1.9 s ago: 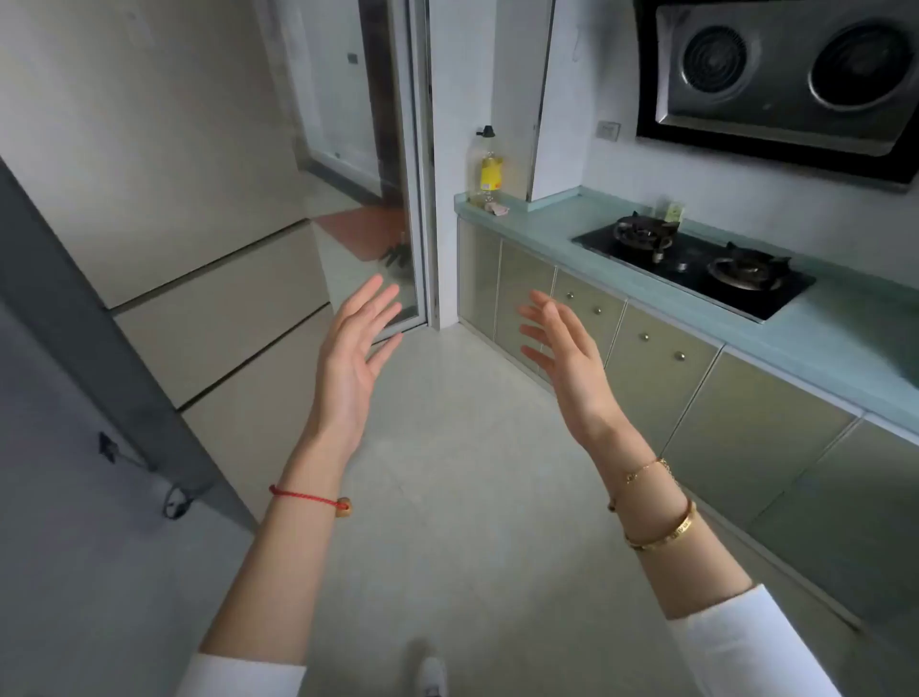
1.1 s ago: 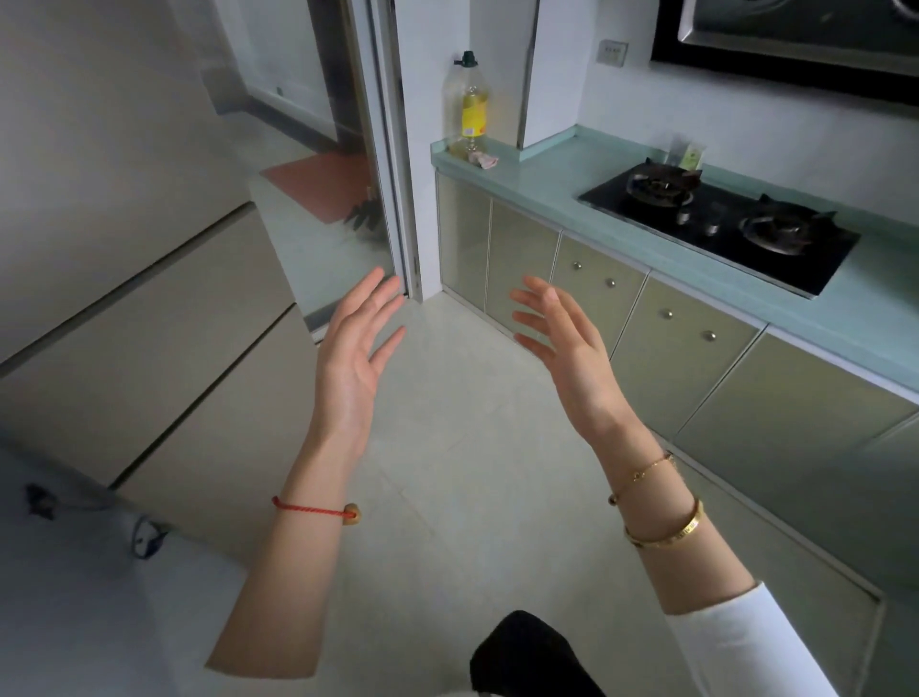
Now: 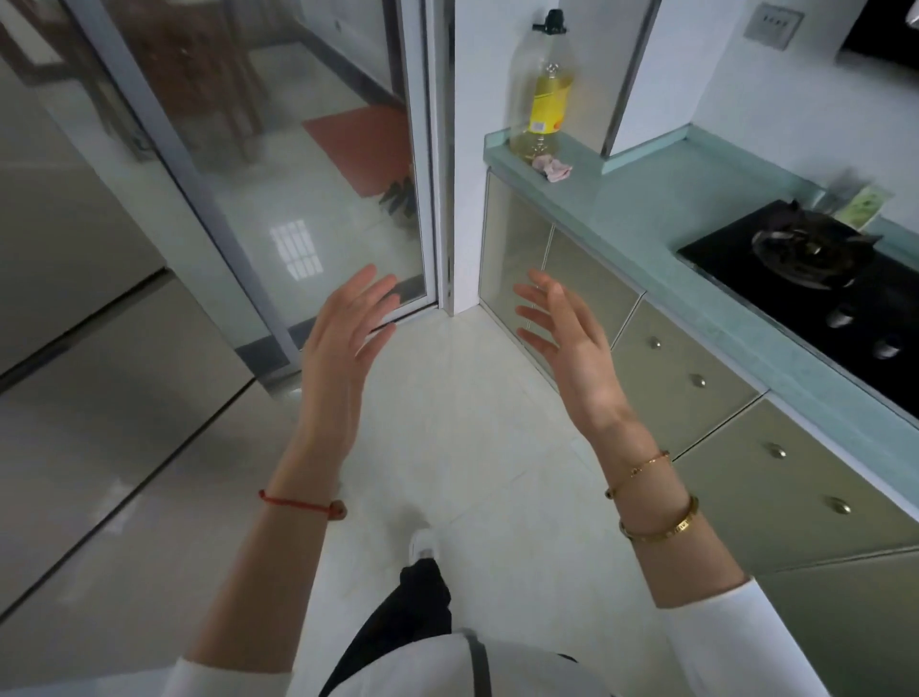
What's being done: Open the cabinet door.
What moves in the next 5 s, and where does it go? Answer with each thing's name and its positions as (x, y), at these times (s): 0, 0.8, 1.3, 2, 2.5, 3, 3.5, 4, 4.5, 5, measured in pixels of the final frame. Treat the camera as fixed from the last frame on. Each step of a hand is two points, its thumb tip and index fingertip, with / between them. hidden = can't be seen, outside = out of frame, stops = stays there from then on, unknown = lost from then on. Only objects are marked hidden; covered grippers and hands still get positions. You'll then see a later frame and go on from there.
olive-green cabinet door: (513, 253) (513, 253) (513, 253) (513, 253) (513, 253) (513, 253) (513, 253) (513, 253) (503, 258) (480, 257)
left hand: (358, 303)/(375, 273) (404, 113)/(416, 103) (460, 87)/(471, 79) (478, 78)/(491, 79) (494, 137)/(506, 135) (512, 214)/(521, 209) (533, 218)/(538, 213) (539, 213)/(544, 207) (512, 224)/(520, 214) (474, 229)/(479, 212)
right hand: (552, 286)/(528, 273) (520, 114)/(510, 114) (540, 82)/(530, 83) (533, 92)/(531, 93) (529, 159)/(527, 151) (532, 226)/(532, 219) (545, 228)/(558, 221) (548, 226)/(560, 219) (525, 230)/(530, 219) (477, 228)/(481, 221)

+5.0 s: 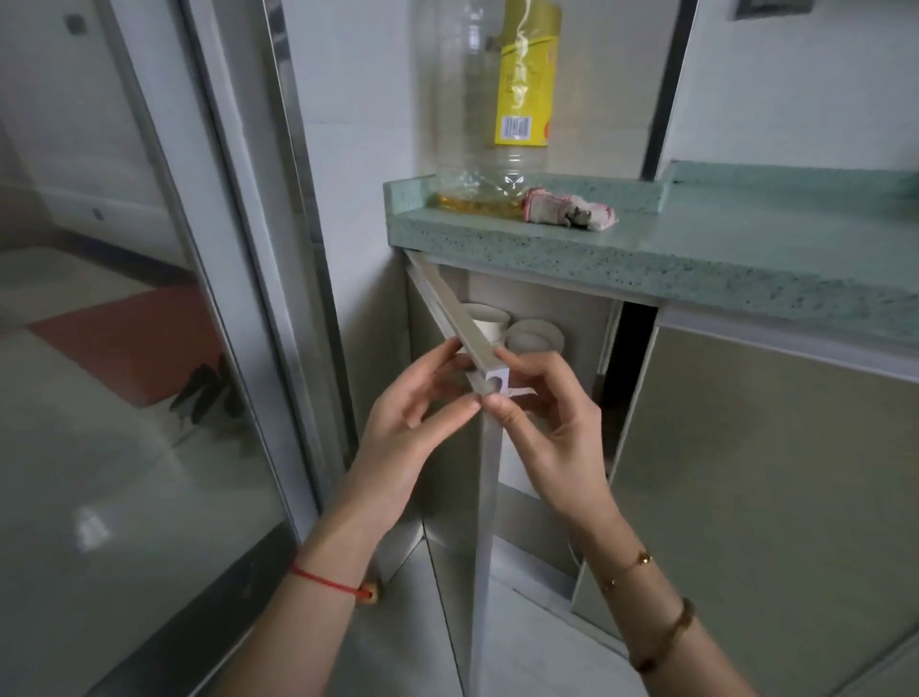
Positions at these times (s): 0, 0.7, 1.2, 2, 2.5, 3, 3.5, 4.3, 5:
olive-green cabinet door: (457, 467) (360, 449) (354, 442) (370, 522) stops
olive-green cabinet door: (761, 503) (761, 503) (761, 503) (761, 503) (761, 503) (761, 503) (751, 531) outside outside
left hand: (477, 396)/(467, 339) (230, 430)/(180, 374) (193, 418)/(144, 354) (416, 416)/(412, 367) (600, 384)/(590, 339) (666, 360)/(648, 319) (637, 370)/(655, 354) (846, 629)/(912, 575) unknown
right hand: (489, 390)/(497, 361) (190, 375)/(205, 338) (161, 357)/(169, 323) (455, 393)/(447, 375) (642, 383)/(648, 354) (675, 345)/(694, 312) (658, 349)/(682, 314) outside unknown

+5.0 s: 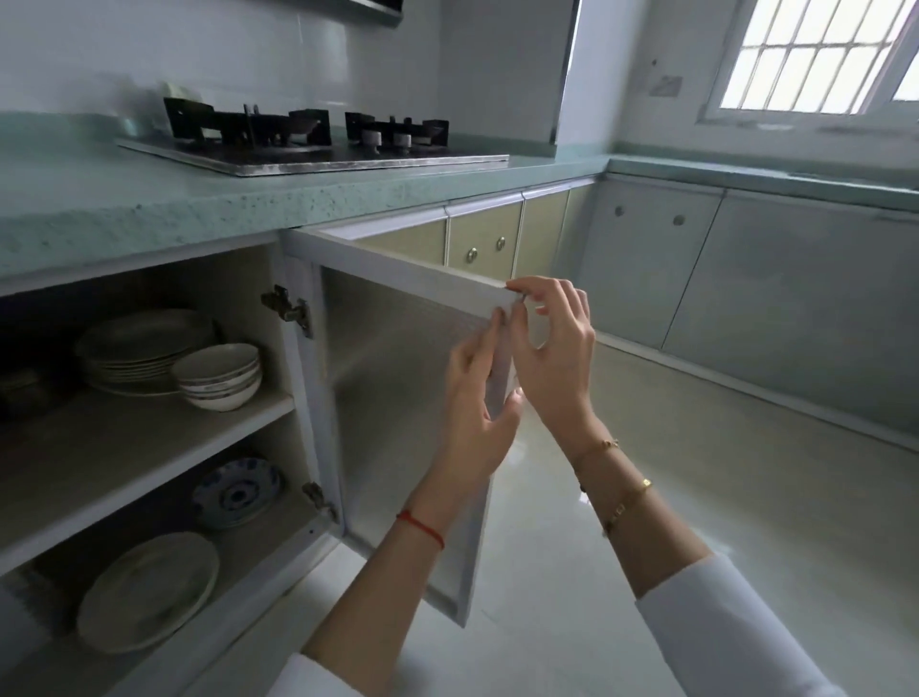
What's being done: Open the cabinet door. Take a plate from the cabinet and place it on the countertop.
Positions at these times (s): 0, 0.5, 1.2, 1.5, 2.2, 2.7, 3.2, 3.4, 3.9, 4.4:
olive-green cabinet door: (406, 417) (413, 408) (370, 499) stops
white plate with green leaf pattern: (148, 591) (148, 591) (148, 591) (148, 591) (148, 591) (155, 588) (157, 588) (152, 587) (145, 599) (150, 644)
left hand: (519, 388)/(491, 316) (513, 365)/(496, 309) (164, 469)/(151, 431) (60, 564)/(48, 535) (82, 637)/(68, 633) (111, 630)/(94, 628) (107, 644)/(96, 629) (109, 645)/(106, 621) (80, 669)/(71, 642) outside
right hand: (523, 304)/(513, 290) (531, 294)/(530, 268) (230, 413)/(220, 400) (169, 471)/(161, 464) (194, 549)/(192, 545) (206, 562)/(211, 542) (213, 558)/(213, 544) (213, 558)/(212, 543) (212, 557)/(213, 552) (230, 584)/(233, 578)

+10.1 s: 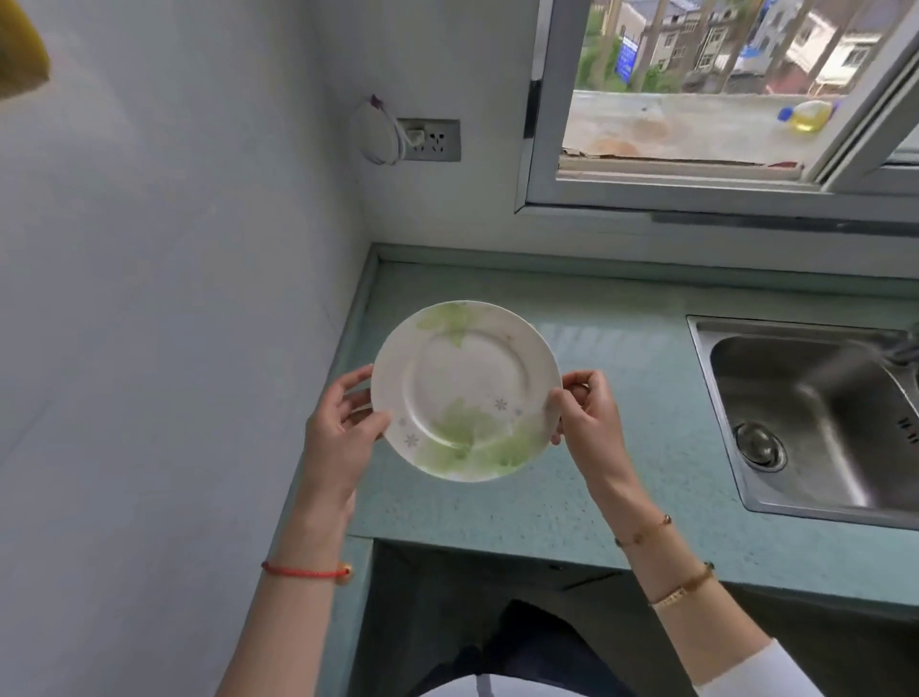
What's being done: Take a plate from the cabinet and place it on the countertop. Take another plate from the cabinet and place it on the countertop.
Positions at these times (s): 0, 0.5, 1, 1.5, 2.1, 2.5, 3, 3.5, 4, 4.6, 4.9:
white plate with green leaf pattern: (467, 391) (438, 307) (445, 317) (451, 324) (450, 325) (452, 324) (452, 324) (452, 324) (452, 324) hidden hidden
left hand: (388, 415)/(377, 370) (382, 325)/(371, 293) (400, 329)/(395, 308) (408, 334)/(405, 314) (412, 332)/(405, 314) (404, 319)/(395, 305) (399, 346)/(389, 328) (396, 466)/(370, 441) outside unknown
right hand: (555, 397)/(557, 391) (501, 308)/(505, 307) (495, 318)/(498, 320) (501, 329)/(501, 326) (501, 331)/(502, 330) (504, 308)/(505, 309) (491, 325)/(486, 322) (501, 394)/(488, 388) (535, 660)/(519, 658) unknown

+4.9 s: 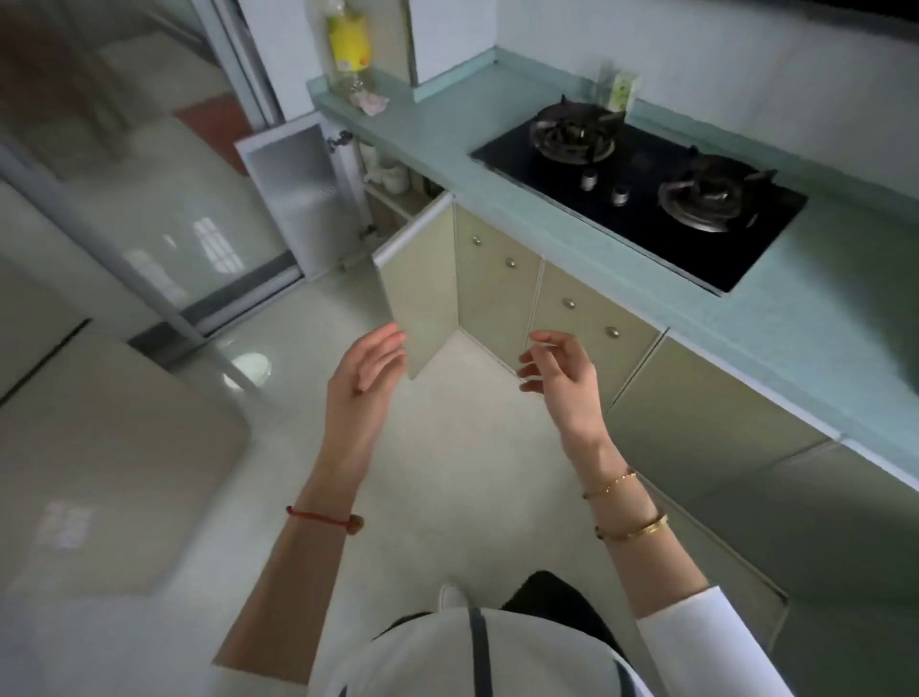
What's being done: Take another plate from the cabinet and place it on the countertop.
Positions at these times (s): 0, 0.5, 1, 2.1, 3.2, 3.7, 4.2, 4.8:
left hand: (406, 360)/(399, 329) (229, 305)/(219, 282) (154, 186)/(141, 168) (226, 76)/(232, 68) (364, 187)/(370, 181) (405, 245)/(410, 241) (422, 260)/(427, 258) (422, 266)/(428, 260)
right hand: (538, 353)/(531, 342) (351, 270)/(347, 265) (253, 160)/(251, 160) (294, 106)/(298, 107) (391, 215)/(390, 214) (433, 269)/(437, 270) (448, 280)/(455, 281) (449, 283)/(453, 283)

